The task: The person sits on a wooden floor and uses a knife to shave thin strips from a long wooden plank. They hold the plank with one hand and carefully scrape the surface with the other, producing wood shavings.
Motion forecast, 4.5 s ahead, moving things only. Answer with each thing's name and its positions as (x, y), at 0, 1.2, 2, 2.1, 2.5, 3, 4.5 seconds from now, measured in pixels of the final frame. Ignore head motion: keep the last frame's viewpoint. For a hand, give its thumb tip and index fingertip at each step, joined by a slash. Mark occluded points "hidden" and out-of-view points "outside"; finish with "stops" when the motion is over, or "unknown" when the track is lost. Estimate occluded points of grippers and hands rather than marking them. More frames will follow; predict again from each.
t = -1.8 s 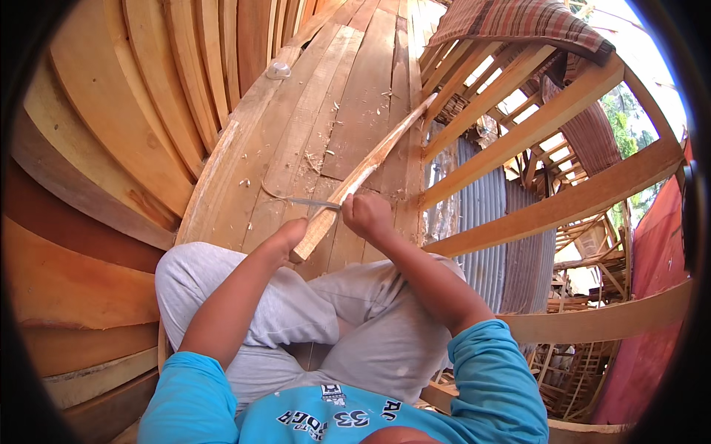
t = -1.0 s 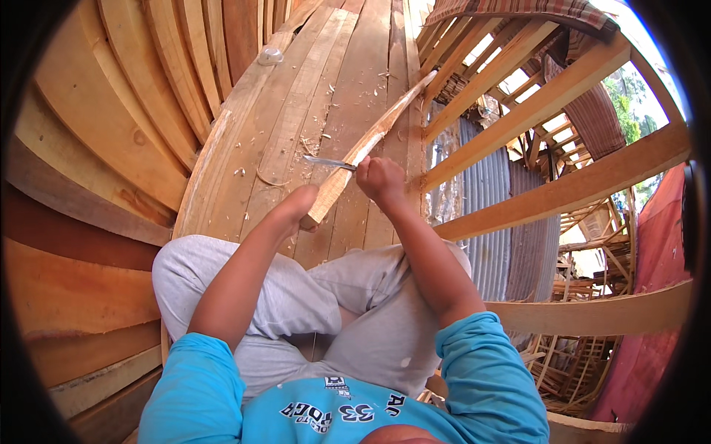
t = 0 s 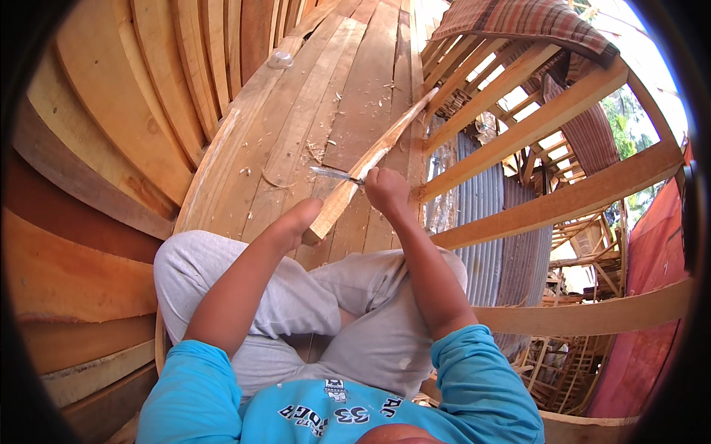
long wooden plank: (369, 160) (370, 157) (366, 162) (366, 159) (369, 157) (373, 155) (383, 156)
knife with dark handle: (354, 179) (352, 176) (351, 175) (351, 171) (350, 172) (338, 189) (344, 208)
left hand: (324, 203)/(332, 216) (319, 198)/(328, 216) (318, 200)/(328, 219) (317, 197)/(329, 216) (330, 181)/(336, 205) (333, 184)/(334, 207) (347, 204)/(340, 221)
right hand: (373, 168)/(377, 183) (371, 168)/(371, 184) (377, 162)/(375, 180) (375, 163)/(375, 180) (368, 159)/(371, 178) (347, 203)/(351, 208) outside/(293, 438)

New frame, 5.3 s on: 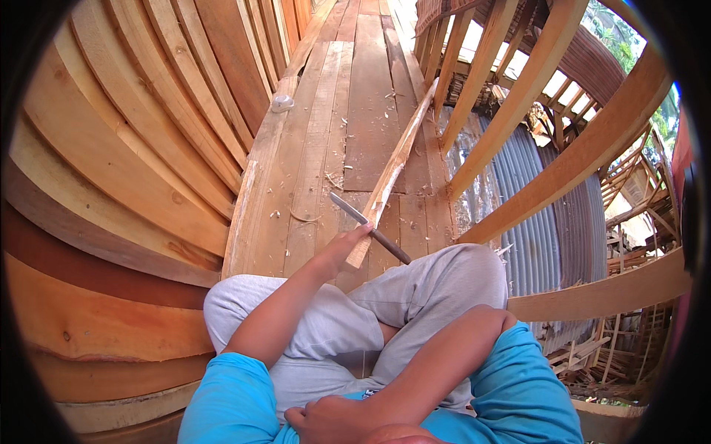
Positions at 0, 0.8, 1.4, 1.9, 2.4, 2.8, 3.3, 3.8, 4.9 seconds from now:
long wooden plank: (391, 170) (388, 170) (384, 164) (383, 170) (381, 175) (378, 174) (372, 178) (372, 181) (372, 170)
knife with dark handle: (370, 229) (370, 227) (350, 213) (361, 216) (361, 220) (357, 214) (363, 193) (368, 198) (362, 188)
left hand: (370, 224)/(371, 240) (373, 223)/(373, 242) (356, 219)/(363, 236) (357, 212)/(364, 232) (357, 215)/(364, 239) (347, 207)/(361, 225) (323, 221)/(348, 232) (329, 232)/(352, 245) (322, 229)/(343, 239)
right hand: outside/(295, 436) outside (350, 292)/(338, 277) (379, 212)/(381, 211) (400, 319)/(384, 313) (373, 227)/(386, 224) (385, 174)/(393, 194) (388, 181)/(396, 200) (379, 173)/(387, 193)

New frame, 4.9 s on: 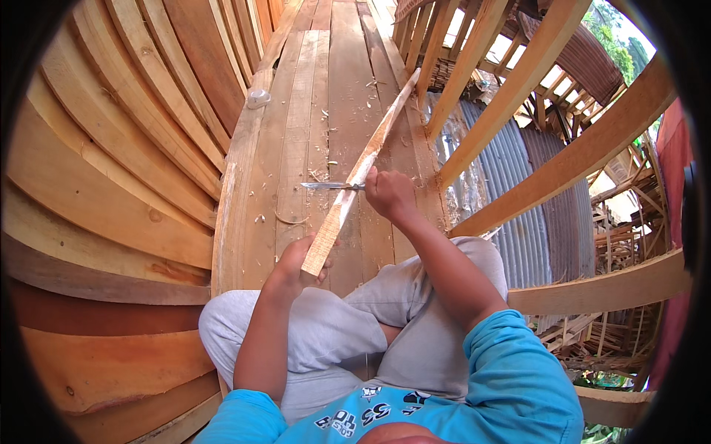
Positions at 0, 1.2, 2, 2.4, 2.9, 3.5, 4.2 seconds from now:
knife with dark handle: (352, 186) (357, 188) (357, 190) (355, 190) (354, 191) (360, 185) (389, 148)
left hand: (314, 235)/(336, 243) (326, 236)/(346, 246) (325, 239)/(345, 244) (322, 240)/(344, 245) (324, 240)/(345, 246) (329, 231)/(348, 239) (332, 233)/(349, 239)
right hand: (370, 170)/(378, 189) (550, 381)/(571, 382) (438, 387)/(429, 391) (376, 195)/(373, 173) (368, 196)/(374, 202) (370, 189)/(375, 199) (393, 155)/(394, 165)

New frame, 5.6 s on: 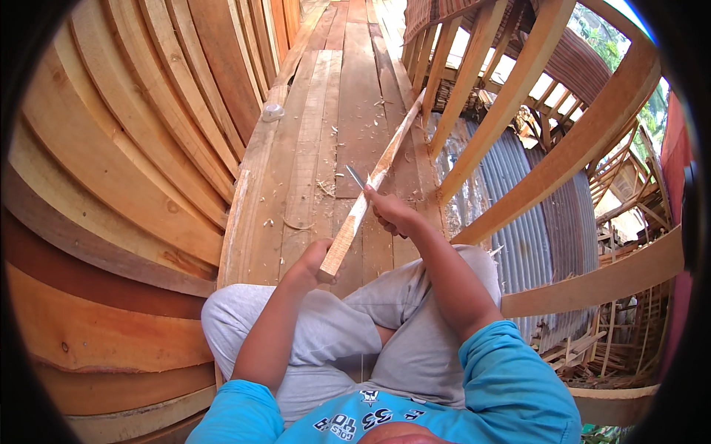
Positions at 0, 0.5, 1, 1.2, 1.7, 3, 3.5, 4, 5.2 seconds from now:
long wooden plank: (374, 180) (375, 178) (373, 180) (375, 175) (375, 175) (369, 177) (361, 175) (361, 178) (365, 182)
knife with dark handle: (369, 193) (374, 186) (383, 184) (373, 187) (414, 177) (359, 202) (350, 196) (345, 215) (359, 189)
left hand: (334, 241)/(351, 249) (334, 239)/(350, 248) (334, 238)/(349, 246) (332, 237)/(348, 245) (329, 236)/(346, 248) (330, 232)/(341, 245) (317, 223)/(330, 230) (316, 227)/(326, 239) (318, 235)/(326, 251)
right hand: (367, 187)/(385, 214) (366, 190)/(388, 207) (381, 172)/(395, 196) (374, 185)/(396, 210) (410, 173)/(409, 183) (372, 187)/(380, 203) (354, 197)/(364, 207) (359, 202)/(371, 220) (378, 181)/(386, 197)

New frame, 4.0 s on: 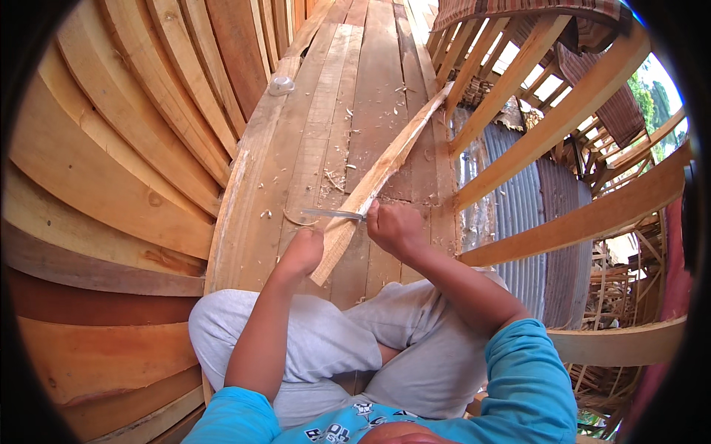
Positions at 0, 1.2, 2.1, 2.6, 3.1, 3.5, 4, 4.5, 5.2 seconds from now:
long wooden plank: (378, 175) (383, 182) (387, 179) (386, 173) (390, 172) stops
knife with dark handle: (355, 216) (373, 188) (385, 186) (378, 182) (384, 179) (387, 184) (411, 162) (423, 159) (396, 178)
left hand: (322, 227)/(330, 239) (323, 237)/(330, 254) (333, 236)/(339, 251) (326, 234)/(336, 247) (332, 232)/(339, 247) (333, 238)/(338, 253) (346, 237)/(355, 249) (343, 238)/(354, 246) (339, 239)/(348, 250)
right hand: (374, 205)/(384, 225) (397, 182)/(402, 200) (400, 184)/(405, 202) (399, 174)/(403, 190) (403, 174)/(405, 188) (400, 183)/(402, 202) (425, 159)/(426, 176) (427, 163)/(425, 169) (400, 170)/(415, 196)

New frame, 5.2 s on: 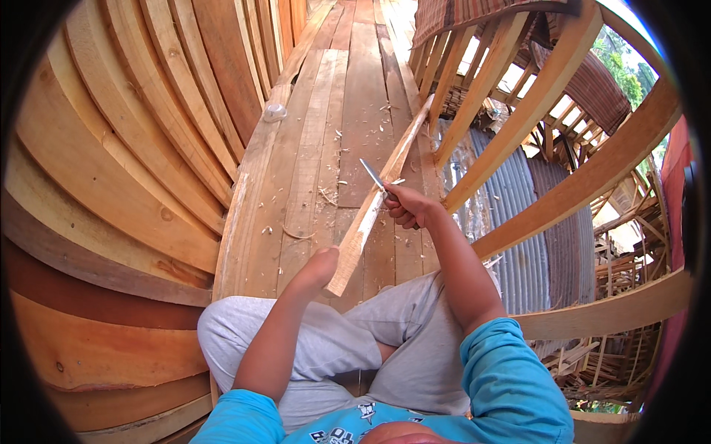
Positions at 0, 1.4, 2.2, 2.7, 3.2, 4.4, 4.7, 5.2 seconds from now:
knife with dark handle: (383, 189) (384, 189) (369, 198) (353, 220) (376, 194) (367, 200) (365, 200) (374, 205)
left hand: (335, 248)/(345, 259) (327, 246)/(336, 255) (330, 236)/(348, 254) (330, 248)/(343, 262) (343, 228)/(356, 243) (328, 237)/(343, 250) (328, 235)/(341, 248) (339, 244)/(352, 256)
right hand: (386, 182)/(401, 204) (382, 181)/(404, 206) (375, 199)/(386, 218) (372, 209)/(380, 219) (392, 186)/(397, 197) (382, 195)/(389, 213) (375, 195)/(383, 213) (387, 193)/(394, 206)

